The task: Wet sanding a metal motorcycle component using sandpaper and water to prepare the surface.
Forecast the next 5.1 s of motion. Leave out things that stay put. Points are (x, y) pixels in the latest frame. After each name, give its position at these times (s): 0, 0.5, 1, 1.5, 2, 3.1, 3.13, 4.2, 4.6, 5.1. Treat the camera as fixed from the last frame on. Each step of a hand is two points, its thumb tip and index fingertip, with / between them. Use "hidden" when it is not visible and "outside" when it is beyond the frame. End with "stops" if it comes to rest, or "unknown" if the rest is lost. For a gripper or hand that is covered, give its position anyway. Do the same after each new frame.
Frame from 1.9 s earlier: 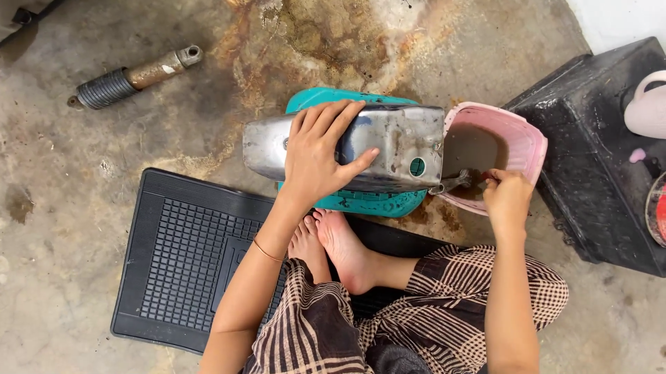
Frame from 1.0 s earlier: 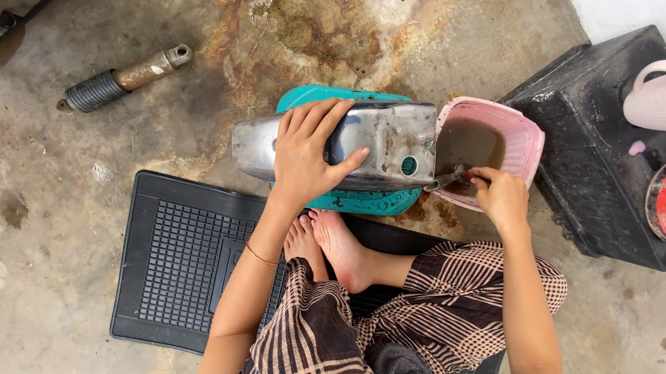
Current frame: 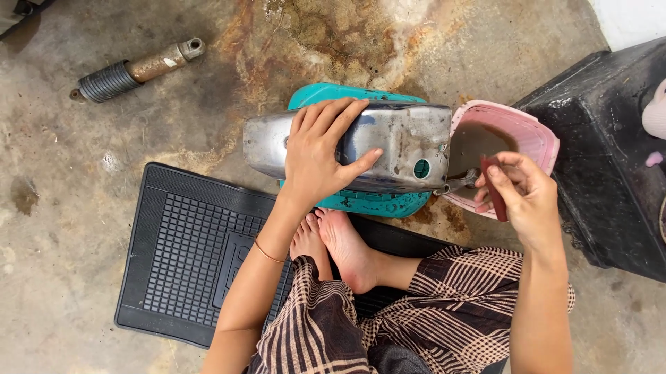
folded reddish-brown sandpaper: (494, 189) (424, 182) (422, 190) (411, 182) (410, 176) (411, 170) (420, 166) (406, 178) (413, 192) (428, 194)
right hand: (490, 171)/(488, 164) (405, 180)/(415, 169) (405, 175)/(411, 171) (399, 162)/(404, 169) (402, 154)/(404, 165) (401, 151)/(406, 166) (406, 146)/(411, 158) (399, 155)/(397, 165) (401, 169)/(402, 179) (408, 172)/(416, 180)

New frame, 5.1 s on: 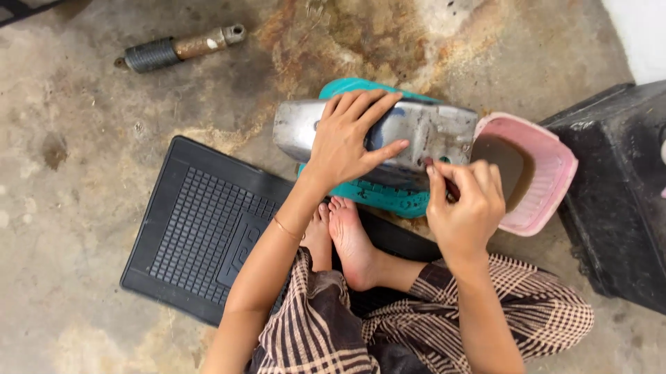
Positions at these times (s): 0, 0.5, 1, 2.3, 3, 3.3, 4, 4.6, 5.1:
chrome motorcycle fender: (378, 141) (377, 141) (373, 138) (374, 126) stops
folded reddish-brown sandpaper: (448, 186) (444, 174) (434, 186) (429, 176) (429, 169) (430, 166) (443, 183) (435, 177) (440, 185)
left hand: (408, 144)/(401, 95) (407, 144)/(400, 94) (406, 144)/(397, 93) (406, 137)/(398, 88) (397, 122)/(400, 91) stops
right hand: (432, 163)/(439, 171) (428, 152)/(432, 159) (420, 164)/(424, 174) (419, 156)/(419, 162) (420, 146)/(420, 156) (420, 145)/(421, 155) (430, 161)/(428, 163) (420, 156)/(421, 157) (420, 164)/(423, 166)

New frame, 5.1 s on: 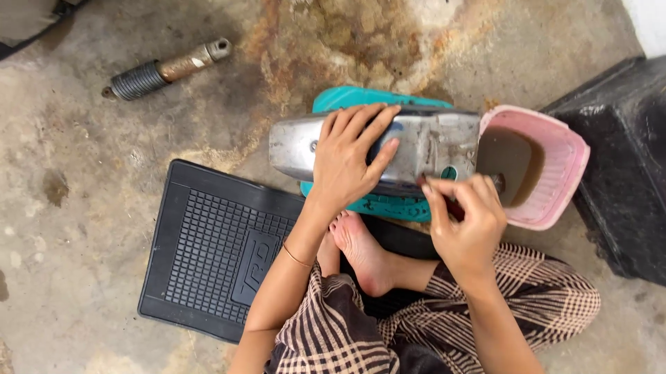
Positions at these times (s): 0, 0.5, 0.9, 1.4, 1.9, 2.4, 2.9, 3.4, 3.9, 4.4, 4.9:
folded reddish-brown sandpaper: (448, 204) (456, 200) (453, 201) (448, 207) (433, 184) (436, 200) (433, 193) (437, 187) (437, 205) (444, 209) (436, 190)
right hand: (425, 183)/(429, 184) (427, 187)/(433, 185) (426, 187)/(429, 185) (432, 181)/(435, 192) (426, 162)/(426, 172) (428, 173)/(426, 188) (422, 167)/(421, 179) (428, 163)/(429, 173) (425, 183)/(424, 194) (427, 186)/(430, 192) (424, 166)/(422, 174)

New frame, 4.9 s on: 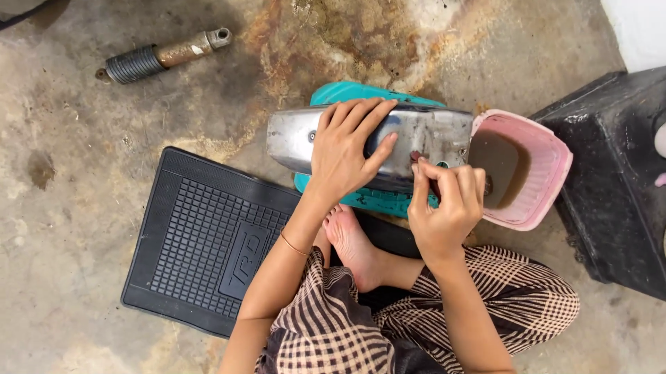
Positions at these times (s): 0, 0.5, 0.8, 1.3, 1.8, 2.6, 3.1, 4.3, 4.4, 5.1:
chrome motorcycle fender: (371, 146) (383, 148) (387, 148) (378, 146) (371, 137) (372, 137) (374, 138) (374, 136) (372, 135) (377, 138)
folded reddish-brown sandpaper: (431, 182) (441, 196) (433, 181) (430, 177) (433, 193) (430, 177) (437, 204) (435, 194) (431, 179) (471, 188)
left hand: (398, 137)/(397, 102) (397, 135)/(398, 103) (399, 134)/(402, 102) (397, 135)/(397, 103) (396, 132)/(394, 97) (397, 131)/(395, 98) (395, 132)/(396, 99) (395, 130)/(395, 98) (396, 132)/(394, 98) (379, 150)/(380, 100)
right hand: (420, 158)/(419, 166) (429, 179)/(429, 186) (436, 181)/(437, 194) (423, 158)/(424, 175) (419, 172)/(420, 177) (416, 152)/(416, 159) (420, 184)/(422, 185) (419, 172)/(422, 179) (417, 158)/(420, 165) (479, 165)/(479, 160)

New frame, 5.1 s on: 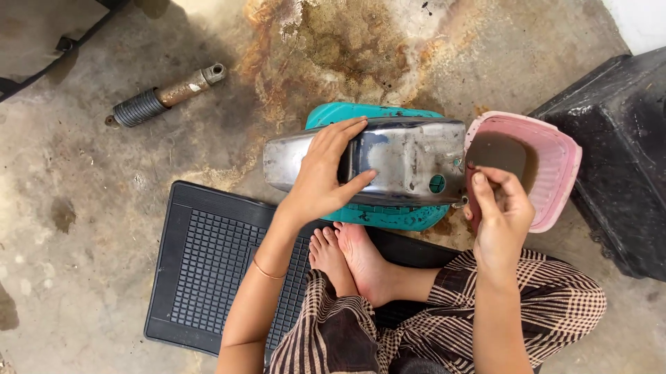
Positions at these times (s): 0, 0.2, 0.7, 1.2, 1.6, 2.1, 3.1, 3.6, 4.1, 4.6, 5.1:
chrome motorcycle fender: (368, 160) (371, 160) (372, 162) (371, 161) (376, 170) (380, 170) (382, 161) (374, 160) stops
folded reddish-brown sandpaper: (472, 199) (462, 208) (463, 220) (469, 209) (481, 182) (490, 163) (431, 182) (435, 144) (428, 132) (414, 126) (417, 123)
left hand: (372, 172)/(367, 123) (333, 180)/(367, 122) (309, 145)/(330, 119) (278, 134)/(290, 136) (279, 188)/(289, 181) (384, 209)/(344, 147) (401, 201)/(360, 137) (398, 206)/(358, 142) (395, 207)/(354, 147) stops
right hand: (477, 176)/(478, 170) (466, 193)/(466, 189) (472, 198)/(469, 195) (480, 186)/(477, 184) (489, 156)/(486, 154) (491, 152)/(495, 150) (432, 180)/(429, 179) (443, 143)/(445, 142) (435, 131)/(435, 131) (419, 121)/(422, 121) (421, 116)/(422, 121)

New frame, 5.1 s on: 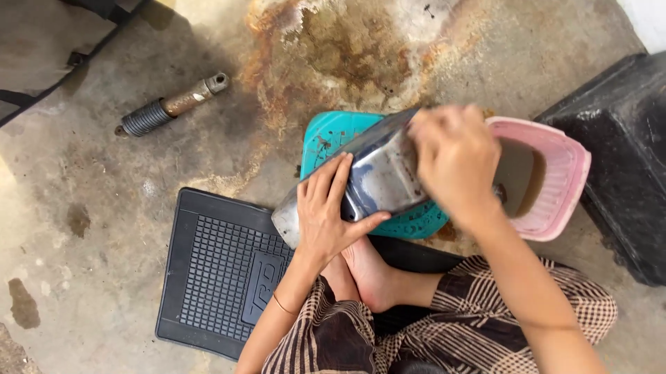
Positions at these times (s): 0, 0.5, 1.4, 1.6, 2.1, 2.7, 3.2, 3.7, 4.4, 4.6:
chrome motorcycle fender: (369, 175) (367, 170) (370, 168) (370, 168) (371, 170) (376, 172) (383, 172) stops
folded reddish-brown sandpaper: (414, 132) (423, 148) (444, 144) (442, 129) (435, 114) (466, 109) (506, 164) (569, 163) (522, 191) (519, 186)
left hand: (391, 216)/(349, 155) (393, 211)/(351, 149) (395, 204)/(353, 144) (395, 204)/(354, 142) (394, 204)/(354, 143) (392, 203)/(356, 145) (396, 198)/(361, 142) stops
right hand: (419, 125)/(420, 130) (426, 146)/(425, 146) (447, 142)/(447, 144) (450, 128)/(450, 129) (444, 113)/(444, 115) (457, 106)/(457, 94) (518, 164)/(510, 160) (594, 159)/(608, 157) (523, 187)/(540, 189) (515, 186)/(533, 185)

